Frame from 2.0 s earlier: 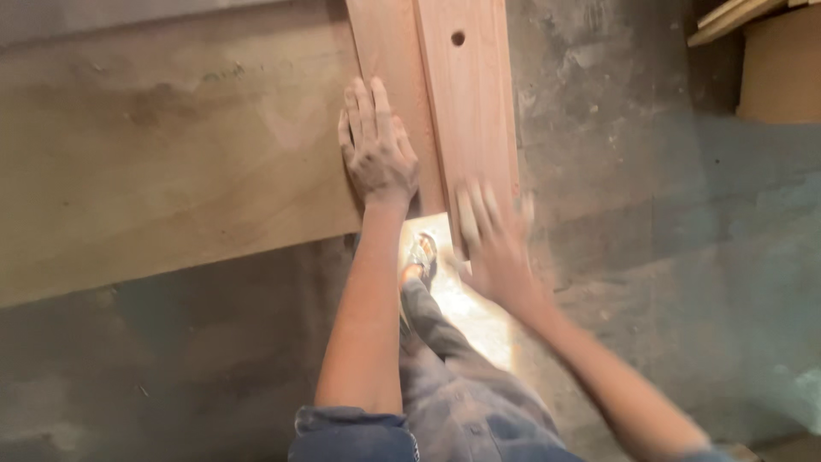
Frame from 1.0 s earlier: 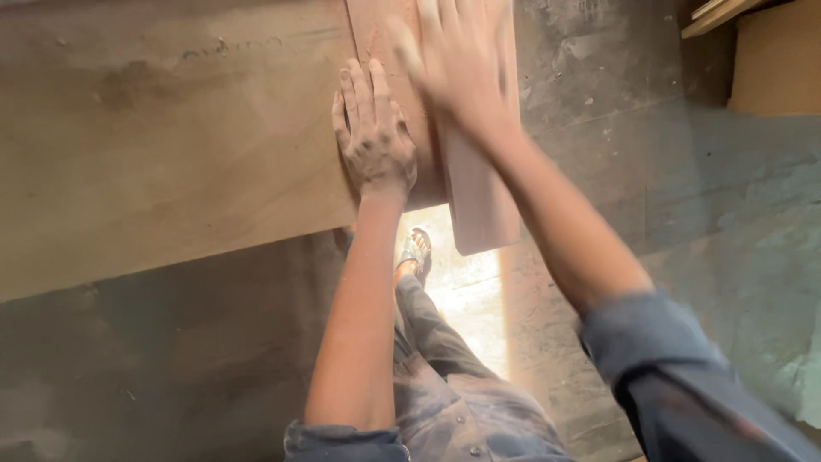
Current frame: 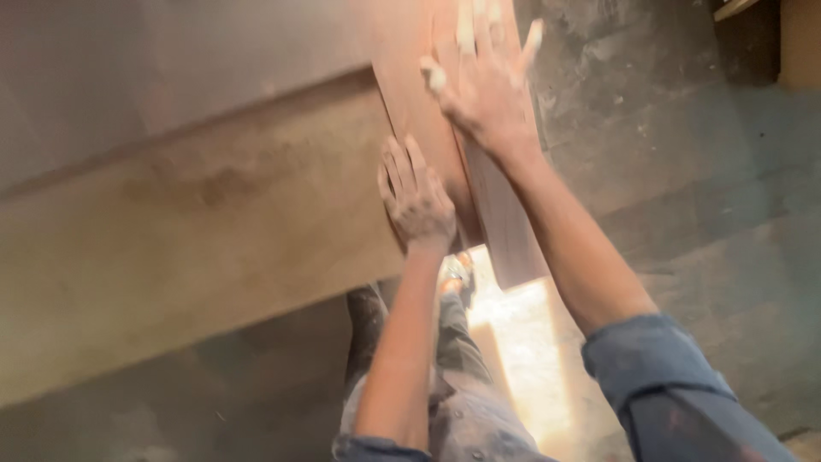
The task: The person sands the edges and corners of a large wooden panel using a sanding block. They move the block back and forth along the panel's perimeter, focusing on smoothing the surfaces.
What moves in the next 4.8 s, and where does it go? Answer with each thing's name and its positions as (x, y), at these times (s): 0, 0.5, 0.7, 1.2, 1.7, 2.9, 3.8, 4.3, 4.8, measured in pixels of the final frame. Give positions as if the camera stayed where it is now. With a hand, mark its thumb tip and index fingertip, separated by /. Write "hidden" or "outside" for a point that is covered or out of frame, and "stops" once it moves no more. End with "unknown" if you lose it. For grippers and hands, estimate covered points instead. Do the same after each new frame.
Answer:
small dark sanding block: (480, 26) (466, 74) (480, 10) (516, 220) (537, 197) (507, 225) (473, 160) (474, 306) (518, 280)
short wooden plank with a hole: (494, 151) (494, 151) (494, 151) (494, 151) (481, 80) (486, 100) (500, 93) (500, 60) (502, 73)
left hand: (433, 172)/(407, 141) (439, 165)/(400, 133) (434, 171)/(398, 136) (459, 157)/(429, 109) (516, 102)/(537, 58) (509, 120)/(536, 82) (505, 110)/(539, 80) (483, 189)/(515, 157) (463, 230)/(498, 206)
right hand: (433, 69)/(466, 19) (417, 83)/(469, 31) (422, 53)/(474, 8) (480, 210)/(531, 198) (482, 183)/(527, 194) (479, 183)/(524, 202) (427, 180)/(465, 157) (452, 311)/(489, 298) (513, 289)/(531, 277)

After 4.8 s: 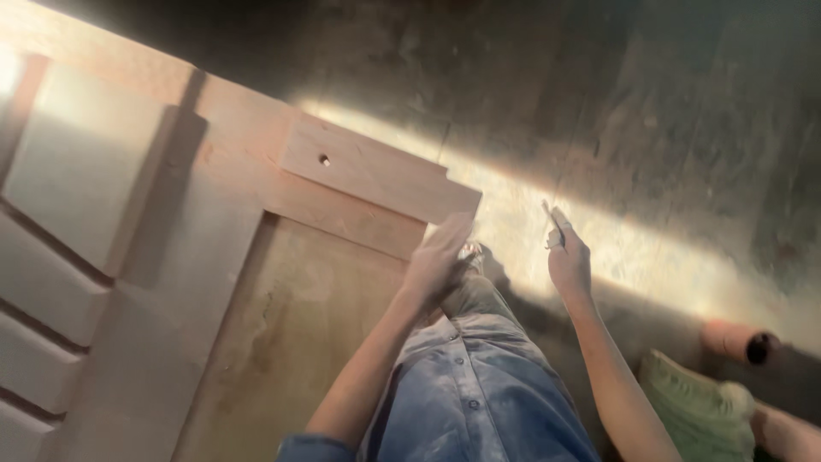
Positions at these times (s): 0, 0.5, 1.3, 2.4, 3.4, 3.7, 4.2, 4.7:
small dark sanding block: (552, 223) (509, 186) (507, 154) (468, 136) (499, 144) (365, 129) (378, 142) (397, 141)
short wooden plank with a hole: (378, 173) (451, 199) (455, 165) (453, 163) (451, 162) (460, 166) (458, 155) (454, 146)
left hand: (472, 254)/(471, 218) (400, 165)/(366, 165) (407, 151)/(375, 154) (408, 158)/(377, 162) (411, 153)/(377, 159) (411, 156)/(382, 164) (398, 158)/(382, 156) (401, 158)/(382, 156)
right hand: (555, 232)/(557, 211) (514, 205)/(499, 182) (523, 160)/(493, 153) (467, 132)/(443, 129) (507, 142)/(482, 142) (380, 132)/(348, 124) (397, 146)/(373, 134) (418, 149)/(391, 139)

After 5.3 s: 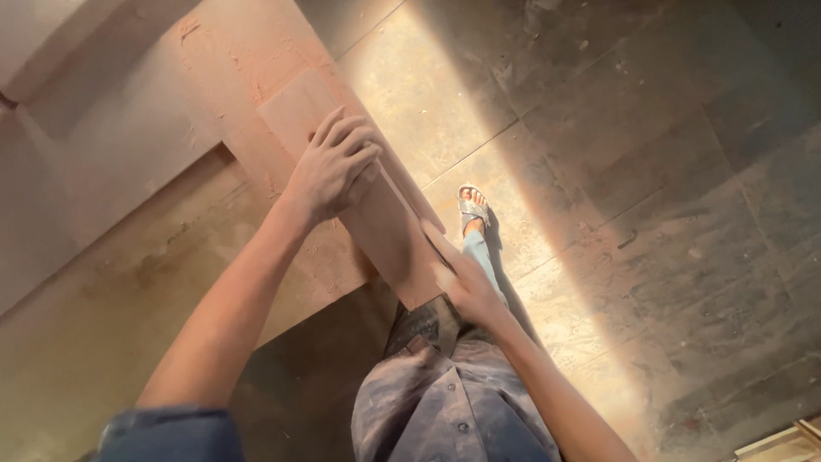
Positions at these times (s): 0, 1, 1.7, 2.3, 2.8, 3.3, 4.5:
small dark sanding block: (436, 250) (446, 287) (431, 228) (417, 203) (415, 180) (412, 149) (417, 182)
short wooden plank with a hole: (362, 190) (358, 184) (372, 175) (363, 176) (358, 175) (365, 174) (373, 171)
left hand: (378, 167)/(379, 156) (386, 162)/(381, 145) (392, 127)/(371, 77) (371, 112)/(357, 70) (369, 111)/(352, 67) (374, 117)/(354, 70) (365, 101)/(351, 73)
right hand: (435, 266)/(426, 222) (454, 301)/(444, 269) (425, 232)/(432, 227) (406, 186)/(418, 178) (400, 160)/(412, 154) (393, 129)/(414, 115) (403, 184)/(419, 184)

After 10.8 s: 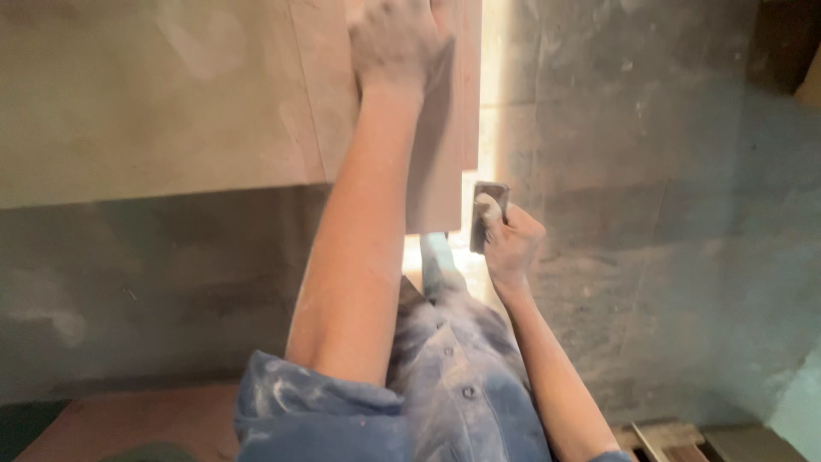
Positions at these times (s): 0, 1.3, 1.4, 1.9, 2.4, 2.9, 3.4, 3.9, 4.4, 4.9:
small dark sanding block: (488, 214) (474, 174) (475, 140) (482, 140) outside outside outside (515, 49) outside outside
short wooden plank with a hole: (418, 92) (422, 73) (421, 75) (431, 73) (435, 74) (431, 49) (436, 67) (455, 60) (458, 61) (468, 75)
left hand: outside/(415, 8) outside outside outside outside outside outside outside outside outside
right hand: (485, 194)/(497, 216) (470, 165)/(488, 190) (472, 118)/(487, 144) (476, 124)/(490, 125) outside outside outside (501, 50)/(507, 41) outside outside

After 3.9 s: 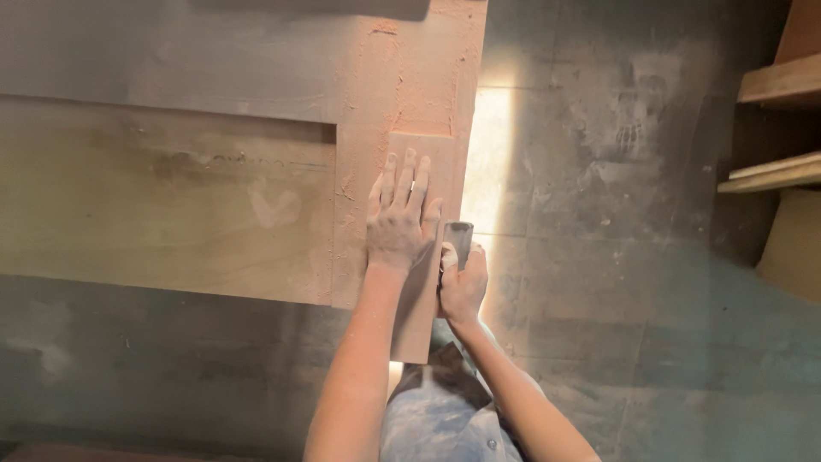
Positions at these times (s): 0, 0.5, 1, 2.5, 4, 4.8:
small dark sanding block: (457, 246) (486, 46) (450, 166) (462, 177) (535, 182) (547, 181)
short wooden plank with a hole: (413, 250) (415, 251) (422, 260) (440, 295) (456, 295) (456, 292)
left hand: (437, 202)/(423, 161) (435, 208)/(421, 167) (420, 168)/(395, 155) (440, 202)/(421, 197) (450, 199)/(429, 194) (449, 192)/(429, 186)
right hand: (446, 247)/(453, 240) (482, 50)/(484, 48) (493, 173)/(458, 154) (512, 199)/(484, 194) (578, 214)/(538, 179) (597, 201)/(544, 186)

